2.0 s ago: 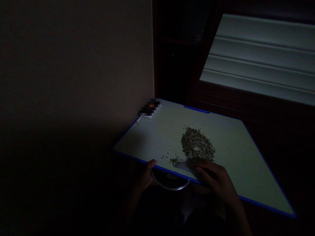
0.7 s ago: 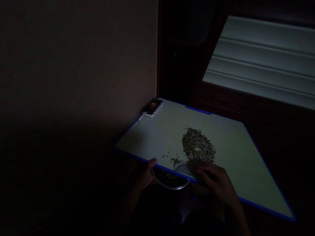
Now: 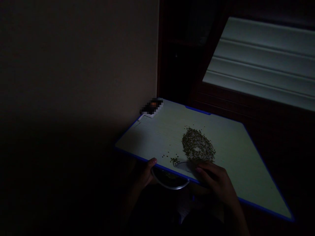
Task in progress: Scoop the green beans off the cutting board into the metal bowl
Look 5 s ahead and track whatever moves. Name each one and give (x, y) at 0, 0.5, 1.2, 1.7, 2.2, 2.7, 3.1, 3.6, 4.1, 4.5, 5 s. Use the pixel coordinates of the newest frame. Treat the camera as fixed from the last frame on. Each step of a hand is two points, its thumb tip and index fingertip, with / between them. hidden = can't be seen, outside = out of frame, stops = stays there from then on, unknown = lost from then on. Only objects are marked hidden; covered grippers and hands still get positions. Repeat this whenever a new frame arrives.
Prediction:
right hand: (198, 171)/(195, 171) (198, 172)/(193, 170) (202, 168)/(198, 165) (200, 171)/(197, 170) (202, 170)/(201, 172) (201, 170)/(198, 168) (198, 173)/(195, 173) (200, 168)/(197, 166) (199, 173)/(196, 173) (200, 171)/(196, 168) (198, 173)/(194, 172)

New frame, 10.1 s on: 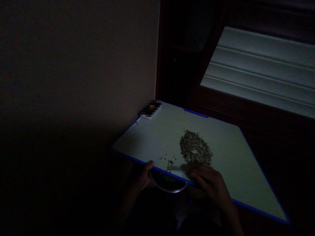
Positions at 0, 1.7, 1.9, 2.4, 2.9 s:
small metal knife: (182, 168) (183, 165) (181, 166) (180, 168) (185, 162)
right hand: (194, 176)/(188, 174) (195, 173)/(190, 167) (193, 174)/(189, 171) (194, 174)/(189, 174) (197, 171)/(194, 170)

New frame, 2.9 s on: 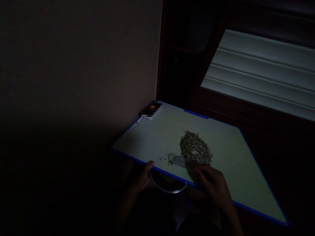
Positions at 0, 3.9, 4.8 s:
small metal knife: (185, 163) (184, 163) (184, 169)
right hand: (197, 172)/(194, 171) (196, 171)/(192, 170) (197, 176)/(196, 179)

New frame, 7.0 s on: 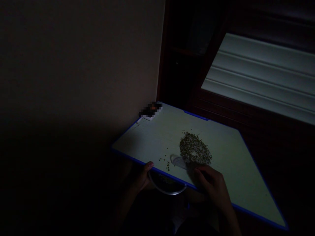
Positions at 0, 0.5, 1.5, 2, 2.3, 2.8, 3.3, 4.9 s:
small metal knife: (185, 163) (187, 169) (183, 169) (186, 173) (188, 172) (186, 175) (191, 168) (191, 170)
right hand: (197, 171)/(194, 173) (200, 172)/(199, 175) (193, 180)/(195, 186) (195, 186)/(201, 192) (197, 184)/(203, 190) (198, 189)/(206, 196) (205, 172)/(202, 177) (203, 171)/(200, 174)

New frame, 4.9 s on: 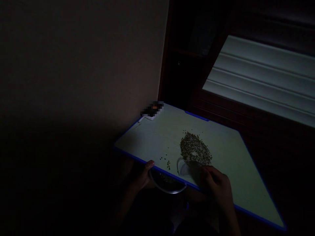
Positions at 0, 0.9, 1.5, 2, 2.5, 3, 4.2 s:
small metal knife: (191, 170) (189, 166) (185, 164) (183, 168) (183, 169) (184, 165) (182, 167)
right hand: (203, 171)/(200, 174) (201, 170)/(197, 171) (197, 172)/(191, 170) (195, 174)/(190, 174) (195, 175)/(190, 178) (196, 173)/(191, 170) (195, 174)/(190, 171)

